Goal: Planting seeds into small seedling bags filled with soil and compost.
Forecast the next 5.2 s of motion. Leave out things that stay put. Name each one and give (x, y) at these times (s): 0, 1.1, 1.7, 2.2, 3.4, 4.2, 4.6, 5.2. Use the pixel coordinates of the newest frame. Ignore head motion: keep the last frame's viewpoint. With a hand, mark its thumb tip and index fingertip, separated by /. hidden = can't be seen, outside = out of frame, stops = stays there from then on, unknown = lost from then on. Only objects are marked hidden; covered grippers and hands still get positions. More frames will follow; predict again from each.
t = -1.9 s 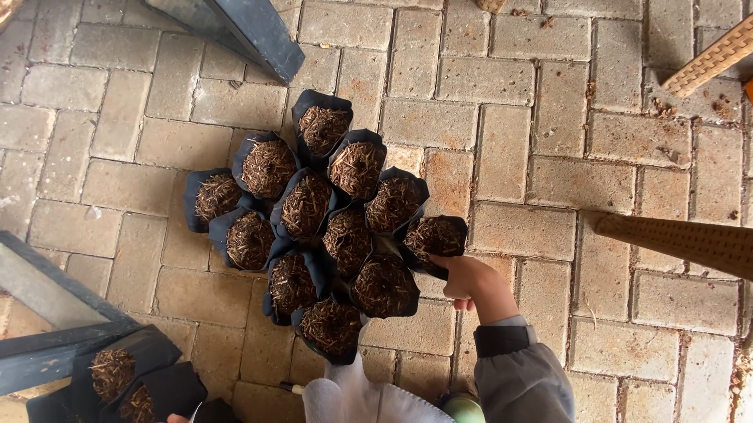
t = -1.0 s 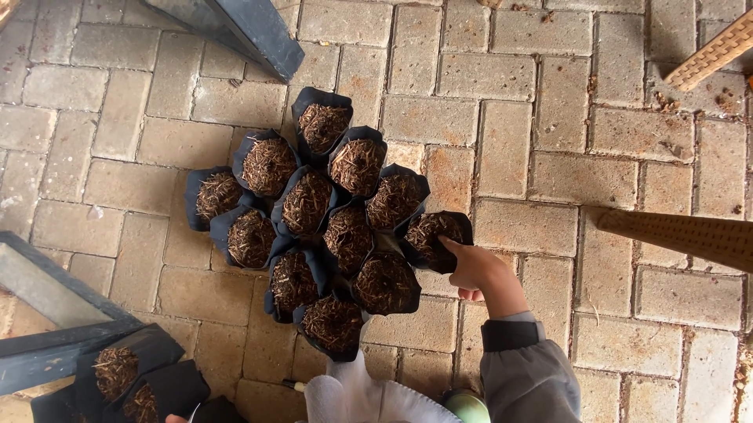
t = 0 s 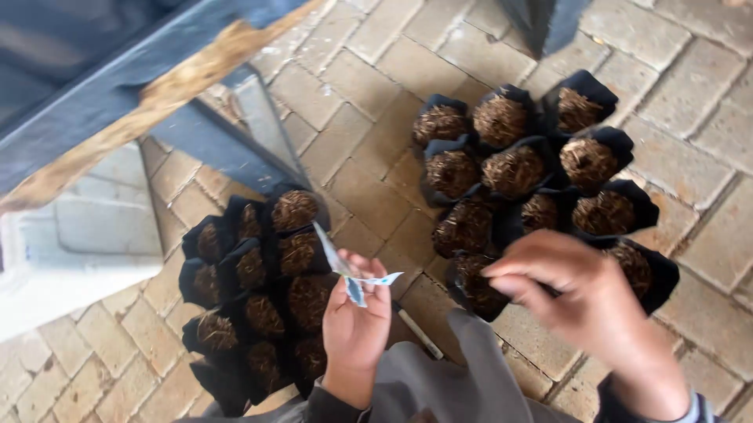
white and green seed packet: (351, 273) (321, 276) (368, 287) (367, 279) (386, 298) (313, 320) (315, 326) (341, 320)
left hand: (344, 275)/(341, 255) (311, 282)/(312, 262) (332, 289)/(340, 265) (320, 279)/(326, 264) (316, 283)/(325, 276) (293, 284)/(314, 277) (286, 287)/(319, 278) (303, 306)/(319, 255)
right hand: (505, 277)/(502, 267) (375, 323)/(357, 299) (377, 338)/(376, 303) (371, 320)/(388, 303) (384, 313)/(368, 292) (381, 333)/(335, 326) (370, 350)/(334, 331) (374, 354)/(375, 346)

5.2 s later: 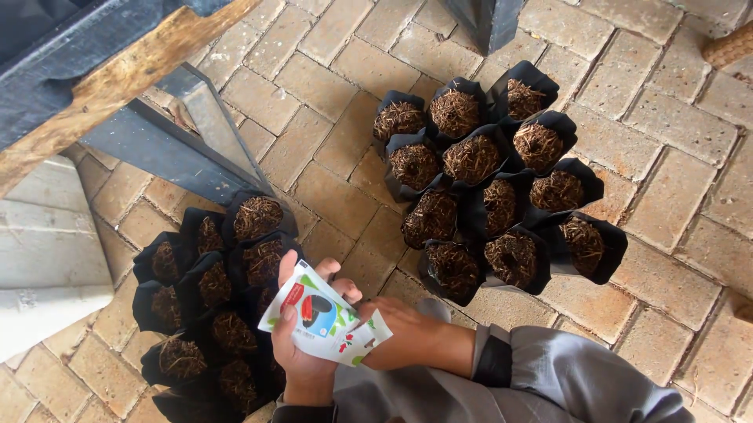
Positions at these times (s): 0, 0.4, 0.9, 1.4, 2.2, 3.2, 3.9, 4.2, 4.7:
white and green seed packet: (324, 318) (330, 299) (306, 308) (323, 310) (433, 256) (528, 349) hidden hidden hidden
left hand: (283, 309)/(294, 257) (292, 288)/(281, 247) (279, 290)/(270, 244) (295, 292)/(290, 286) (402, 272)/(402, 264) (501, 302)/(507, 290) (422, 279)/(418, 281) (446, 282)/(429, 295) (422, 292)/(418, 300)
right hand: (356, 355)/(356, 346) (367, 315)/(355, 304) (491, 254)/(481, 247) (468, 260)/(457, 245) (444, 266)/(446, 259) (579, 351)/(568, 318) (722, 236)/(705, 217) (495, 265)/(495, 256) (468, 264)/(478, 264)

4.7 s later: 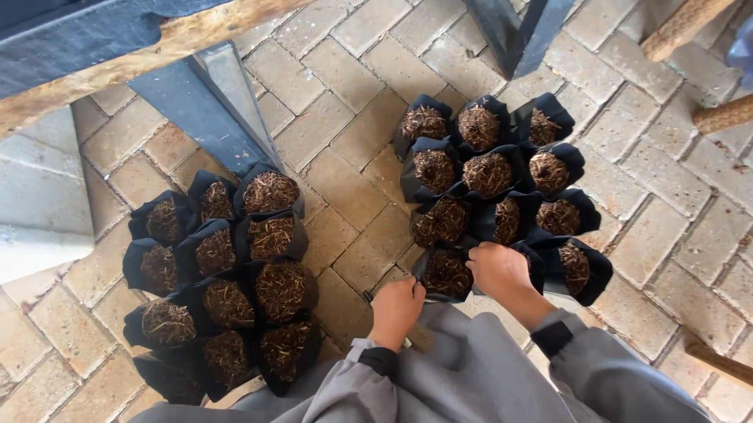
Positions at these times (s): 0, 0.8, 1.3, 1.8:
black soil-filled seedling bag: (446, 274) (351, 264) (358, 268) hidden
left hand: (418, 284)/(412, 291) (331, 253)/(322, 236) (338, 256)/(341, 260) (348, 241)/(352, 224)
right hand: (468, 264)/(477, 266) (366, 289)/(374, 293) (373, 305)/(373, 300) (403, 277)/(398, 269)

